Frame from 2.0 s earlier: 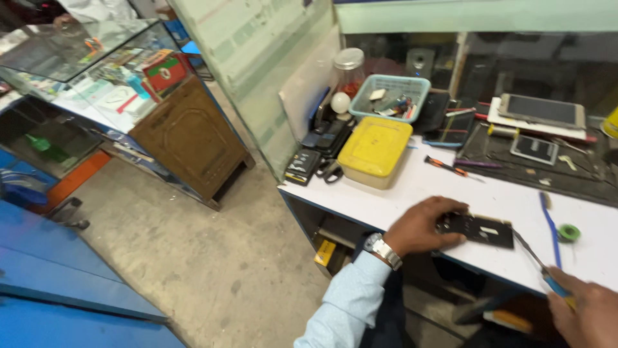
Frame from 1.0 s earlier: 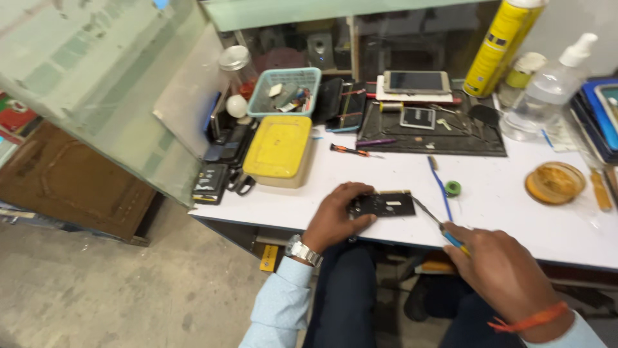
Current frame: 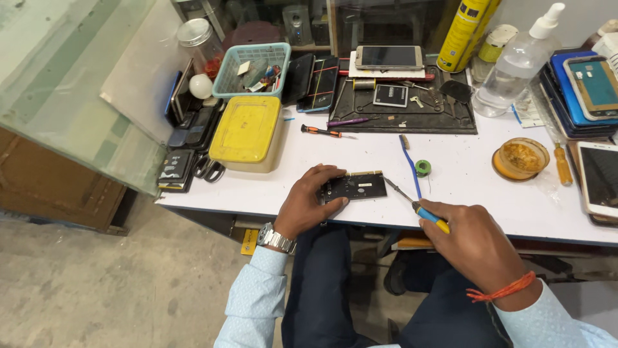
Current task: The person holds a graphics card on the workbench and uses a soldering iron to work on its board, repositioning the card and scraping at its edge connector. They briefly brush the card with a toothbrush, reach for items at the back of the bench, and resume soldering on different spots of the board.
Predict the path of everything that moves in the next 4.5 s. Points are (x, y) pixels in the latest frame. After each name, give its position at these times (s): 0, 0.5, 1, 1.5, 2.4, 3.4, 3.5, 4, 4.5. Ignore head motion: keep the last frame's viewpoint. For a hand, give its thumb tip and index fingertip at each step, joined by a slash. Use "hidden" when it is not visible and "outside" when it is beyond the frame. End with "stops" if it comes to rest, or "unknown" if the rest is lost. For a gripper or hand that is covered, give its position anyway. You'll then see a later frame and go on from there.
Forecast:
blue and yellow soldering iron: (421, 211) (415, 209) (403, 209) stops
right hand: (420, 221)/(424, 205) (412, 221)/(415, 201) (399, 221)/(405, 201) (399, 228)/(403, 200) (398, 230)/(402, 202) (398, 231)/(403, 204) (398, 231)/(403, 204) (394, 228)/(399, 199) (394, 226)/(400, 199)

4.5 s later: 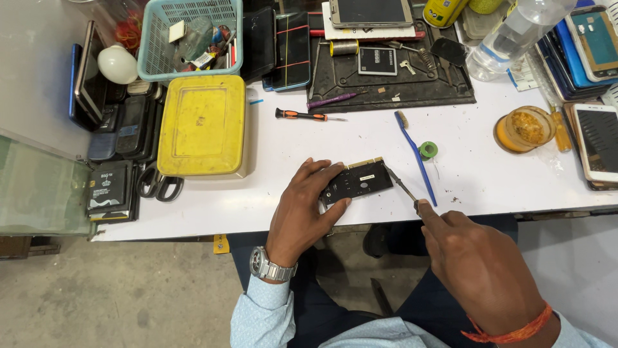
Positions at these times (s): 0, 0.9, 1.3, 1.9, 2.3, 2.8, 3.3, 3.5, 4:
blue and yellow soldering iron: (423, 210) (423, 210) (425, 208) (430, 209) (456, 214) (475, 205) (470, 197) (444, 207) (456, 205)
left hand: (347, 201)/(339, 166) (347, 201)/(340, 166) (347, 202)/(341, 168) (347, 203)/(341, 168) (348, 202)/(342, 167) (348, 204)/(341, 169) (399, 245)/(394, 235) (448, 238)/(459, 229) (476, 222)/(489, 229)
right hand: (422, 236)/(420, 200) (424, 235)/(422, 200) (426, 233)/(425, 199) (434, 228)/(434, 199) (454, 232)/(463, 210) (474, 220)/(489, 198) (474, 210)/(496, 198) (460, 230)/(481, 207) (494, 262)/(519, 237)

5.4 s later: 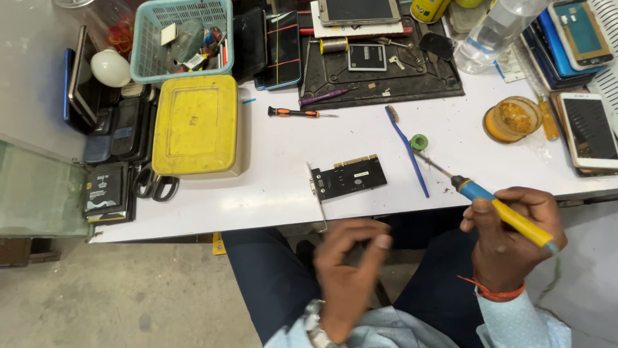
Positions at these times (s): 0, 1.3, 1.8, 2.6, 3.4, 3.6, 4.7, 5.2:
blue and yellow soldering iron: (467, 188) (473, 217) (462, 242) (428, 228) (411, 217) (410, 214) (410, 211) (410, 217)
left hand: (383, 237)/(382, 232) (347, 189)/(344, 154) (348, 190)/(343, 156) stops
right hand: (486, 196)/(499, 201) (476, 219)/(482, 213) (480, 262)/(468, 239) (428, 252)/(425, 222) (405, 237)/(405, 213) (404, 234)/(405, 210) (401, 226)/(405, 206) (407, 227)/(409, 211)

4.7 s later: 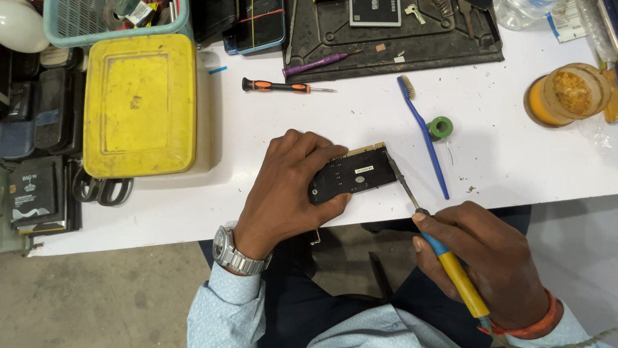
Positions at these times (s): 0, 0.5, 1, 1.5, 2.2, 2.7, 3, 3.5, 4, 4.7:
blue and yellow soldering iron: (427, 225) (427, 234) (444, 217) (493, 216) (540, 186) (473, 154) (487, 182) (511, 207) (511, 219) (449, 234)
purple screwdriver: (320, 63) (320, 63) (320, 63) (320, 63) (320, 63) (320, 63) (320, 63) (328, 58) (336, 129) (339, 171)
left hand: (345, 199)/(343, 153) (343, 197)/(342, 153) (343, 197)/(342, 152) (343, 196)/(341, 150) (344, 198)/(342, 151) (333, 151)/(321, 121) (318, 69)/(307, 56) (316, 64)/(304, 62) (318, 142)/(312, 137) (330, 183)/(324, 172)
right hand: (414, 243)/(420, 218) (422, 246)/(426, 226) (440, 225)/(452, 204) (505, 225)/(518, 203) (550, 186)/(558, 172) (478, 159)/(486, 139) (496, 185)/(502, 170) (522, 209)/(530, 190) (521, 227)/(525, 214) (447, 244)/(469, 230)

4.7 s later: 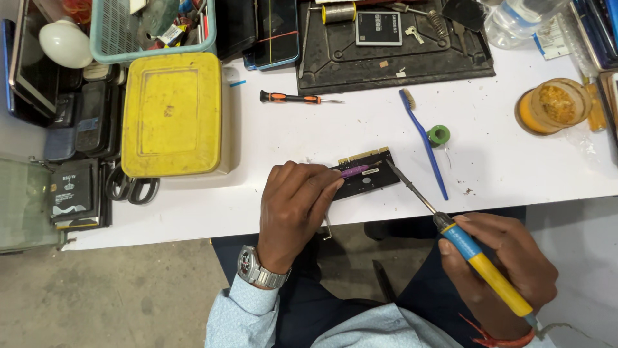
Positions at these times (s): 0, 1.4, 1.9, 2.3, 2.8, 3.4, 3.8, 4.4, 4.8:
blue and yellow soldering iron: (448, 228) (455, 155) (415, 155) (413, 157) (410, 157) (442, 140) (441, 12) (487, 121) (475, 236)
purple screwdriver: (349, 172) (343, 183) (344, 187) (344, 188) (345, 188) (342, 187) (342, 186) (344, 187) (346, 182)
left hand: (341, 182)/(335, 172) (332, 190)/(324, 182) (331, 194)/(323, 188) (331, 196)/(323, 190) (334, 197)/(324, 192) (330, 196)/(322, 193) (330, 196)/(321, 191) (329, 195)/(324, 191) (335, 190)/(331, 183)
right hand: (446, 237)/(465, 224) (436, 182)/(439, 164) (398, 188)/(398, 169) (393, 188)/(395, 171) (394, 188)/(396, 174) (419, 168)/(424, 157) (422, 45)/(421, 34) (479, 143)/(482, 123) (481, 249)/(492, 228)

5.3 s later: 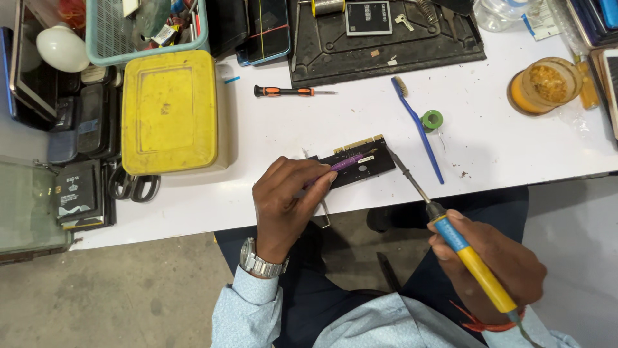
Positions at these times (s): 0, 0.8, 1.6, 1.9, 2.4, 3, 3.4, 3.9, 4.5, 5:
blue and yellow soldering iron: (439, 218) (413, 219) (436, 195) (455, 180) (466, 180) (470, 183) (443, 211) (426, 221) (416, 224) (419, 221)
purple screwdriver: (340, 164) (336, 165) (331, 162) (332, 162) (333, 162) (335, 163) (334, 164) (331, 166) (325, 167) (324, 166)
left hand: (333, 174)/(324, 170) (330, 173)/(320, 172) (327, 170)/(317, 168) (328, 170)/(318, 168) (328, 170)/(318, 168) (329, 172)/(319, 171) (328, 173)/(319, 170) (325, 172)/(314, 171) (320, 172)/(310, 171) (316, 169)/(307, 169)
right hand: (435, 236)/(451, 213) (409, 242)/(423, 216) (439, 208)/(447, 184) (478, 185)/(465, 171) (503, 182)/(468, 179) (507, 178)/(480, 189) (452, 221)/(459, 200) (433, 235)/(438, 215) (416, 237)/(426, 218) (419, 237)/(428, 220)

